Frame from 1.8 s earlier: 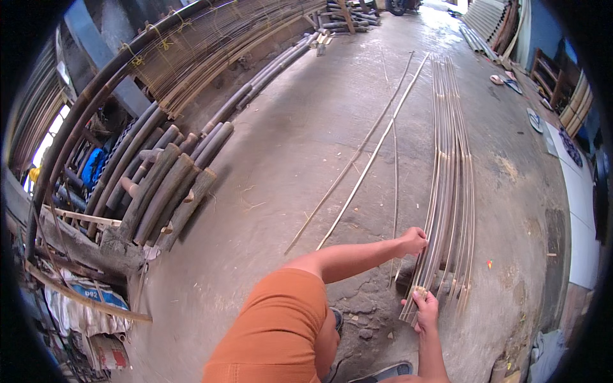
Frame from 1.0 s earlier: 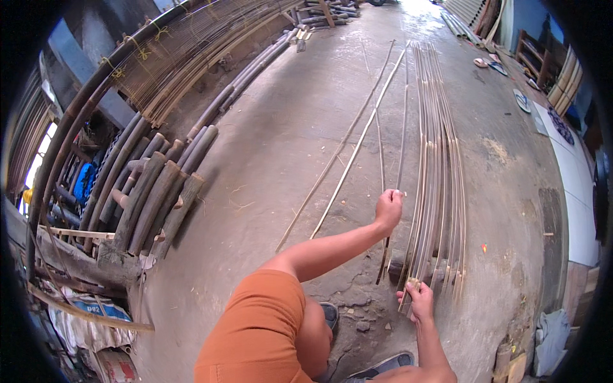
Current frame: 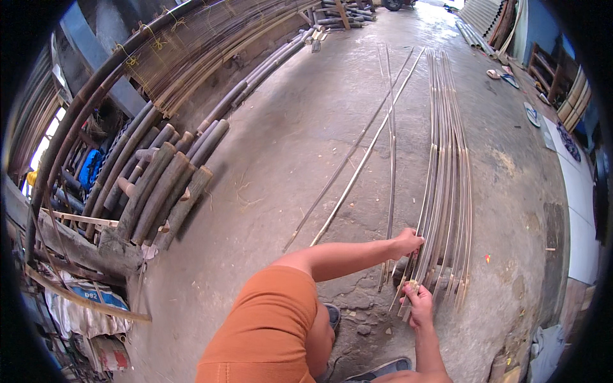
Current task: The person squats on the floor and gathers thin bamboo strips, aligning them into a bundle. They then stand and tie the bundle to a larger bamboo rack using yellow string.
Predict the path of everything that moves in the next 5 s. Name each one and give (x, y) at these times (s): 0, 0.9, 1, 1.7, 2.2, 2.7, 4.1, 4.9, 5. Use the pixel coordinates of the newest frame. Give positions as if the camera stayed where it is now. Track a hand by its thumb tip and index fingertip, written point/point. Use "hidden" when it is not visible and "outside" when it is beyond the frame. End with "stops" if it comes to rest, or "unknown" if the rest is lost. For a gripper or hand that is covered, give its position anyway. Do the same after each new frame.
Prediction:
bundle of thin bamboo strips: (436, 177) (444, 187) (436, 185) (436, 180) (434, 178) (437, 179) (437, 213) stops
thin bamboo strip: (429, 172) (372, 136) (360, 141) (353, 151) (353, 151) (353, 151) hidden hidden hidden
thin bamboo strip: hidden hidden hidden (429, 171) (417, 157) (394, 157) (394, 153) hidden hidden
thin bamboo strip: hidden hidden hidden hidden hidden (436, 173) (366, 139) (367, 151) (367, 151)
left hand: (422, 238)/(422, 242) (335, 186)/(334, 186) (326, 190)/(326, 188) (416, 219)/(413, 220) (410, 202)/(413, 209) (391, 205)/(395, 213) (320, 192)/(319, 194) (411, 239)/(405, 239) (412, 240)/(406, 242)
right hand: (409, 286)/(406, 286) (415, 289)/(411, 288) (412, 288)/(409, 287) (410, 283)/(404, 285) (413, 285)/(407, 286) (416, 286)/(410, 285) (385, 288)/(381, 295) (425, 303)/(424, 308) (423, 304)/(421, 309)

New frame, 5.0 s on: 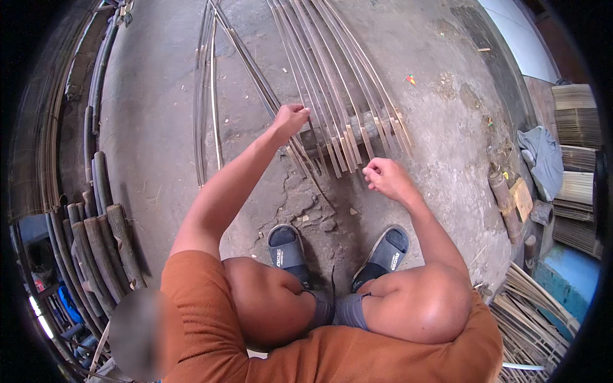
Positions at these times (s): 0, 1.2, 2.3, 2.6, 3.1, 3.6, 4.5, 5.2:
bundle of thin bamboo strips: (319, 67) (317, 66) (321, 74) (321, 73) (315, 72) (288, 69) (313, 81) (312, 77)
left hand: (310, 110)/(307, 115) (341, 114)/(342, 117) (340, 110)/(338, 119) (343, 112)/(342, 120) (335, 116)/(331, 126) (303, 114)/(299, 123) (328, 122)/(329, 127) (330, 124)/(332, 128)
right hand: (367, 169)/(369, 173) (381, 154)/(387, 141) (359, 159)/(351, 151) (361, 158)/(352, 151) (407, 140)/(411, 138) (372, 148)/(374, 147) (347, 176)/(344, 173) (354, 162)/(358, 163)

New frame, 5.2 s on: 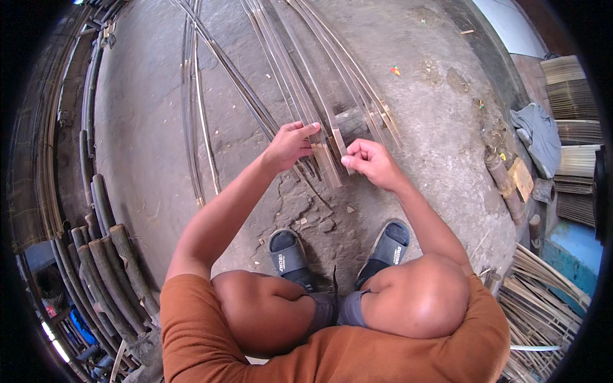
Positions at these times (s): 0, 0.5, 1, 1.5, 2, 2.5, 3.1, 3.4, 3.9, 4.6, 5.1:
bundle of thin bamboo strips: (294, 79) (298, 81) (296, 81) (298, 79) (295, 78) (290, 71) (290, 71) (290, 71) (291, 70) (301, 81) (306, 82)
right hand: (343, 160)/(348, 161) (342, 170)/(340, 173) (341, 167)/(340, 161) (339, 164)/(342, 168) (374, 136)/(377, 137) (389, 141)/(396, 131) (389, 137)/(397, 124) (377, 138)/(383, 134) (360, 152)/(371, 146) (338, 178)/(338, 182) (349, 170)/(348, 168)

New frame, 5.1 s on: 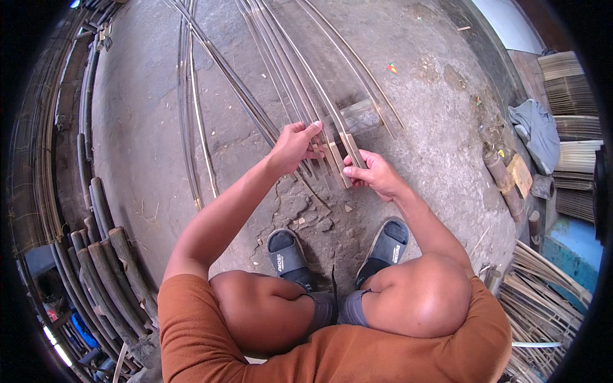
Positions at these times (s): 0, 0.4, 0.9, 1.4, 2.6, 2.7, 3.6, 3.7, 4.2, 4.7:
thin bamboo strip: (348, 60) (348, 60) (348, 60) (348, 60) (316, 75) (316, 80) hidden hidden hidden hidden
thin pale bamboo strip: (356, 56) (356, 56) (356, 56) (356, 56) (356, 56) (356, 56) (360, 51) (360, 50) (329, 71) (322, 87)
right hand: (346, 169)/(345, 167) (343, 170)/(341, 176) (341, 175)/(342, 183) (371, 129)/(372, 133) (354, 164)/(354, 162) (354, 165)/(353, 166) (405, 123)/(408, 117) (406, 124)/(409, 117) (364, 153)/(360, 149) (355, 168)/(352, 170)

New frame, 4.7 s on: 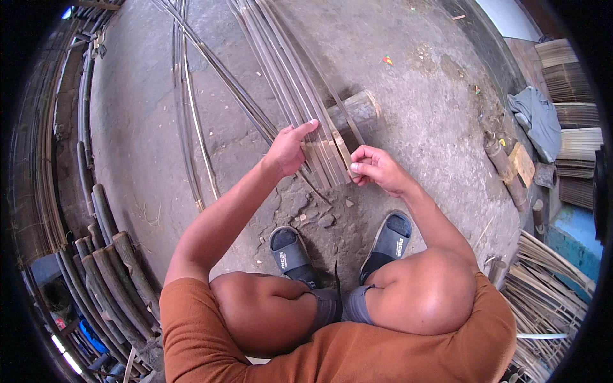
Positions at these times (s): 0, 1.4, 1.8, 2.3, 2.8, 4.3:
bundle of thin bamboo strips: (295, 81) (265, 94) (273, 92) (259, 96) (274, 93) (282, 62)
left hand: (315, 122)/(321, 125) (285, 137)/(292, 140) (289, 132)/(296, 135) (277, 142)/(282, 143) (294, 132)/(301, 136) (242, 104)/(251, 107)
right hand: (353, 163)/(351, 164) (322, 183)/(323, 180) (322, 176)/(323, 174) (338, 152)/(340, 144) (328, 177)/(328, 175) (325, 167)/(328, 162)

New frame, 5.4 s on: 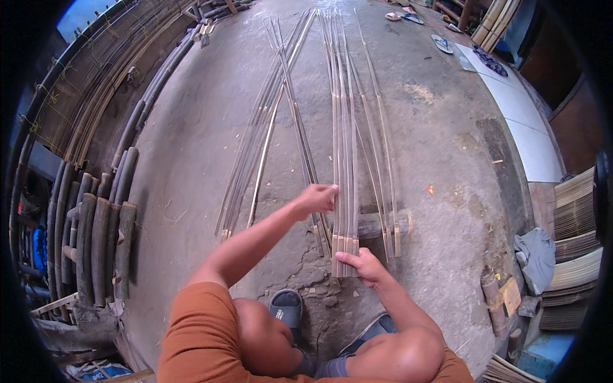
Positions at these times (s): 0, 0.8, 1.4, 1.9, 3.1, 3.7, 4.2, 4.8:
bundle of thin bamboo strips: (344, 144) (350, 142) (349, 144) (354, 143) (359, 144) (356, 143) (357, 142) (361, 147)
thin bamboo strip: hidden (279, 125) (294, 131) hidden hidden hidden hidden hidden
thin bamboo strip: hidden hidden (338, 144) (284, 119) hidden hidden hidden hidden
thin bamboo strip: hidden hidden hidden hidden (315, 125) (299, 129) hidden hidden
thin bamboo strip: hidden hidden hidden hidden hidden hidden (324, 128) (250, 129)
left hand: (333, 186)/(333, 194) (295, 171)/(300, 175) (331, 189)/(329, 192) (279, 160)/(279, 162) (319, 163)/(326, 165) (312, 160)/(316, 165) (324, 168)/(328, 177) (230, 179)/(226, 180)
right hand: (341, 255)/(337, 255) (348, 258)/(344, 263) (345, 258)/(340, 262) (348, 258)/(342, 262) (352, 257)/(343, 263) (352, 256)/(343, 262) (353, 252)/(340, 260) (363, 248)/(344, 263)

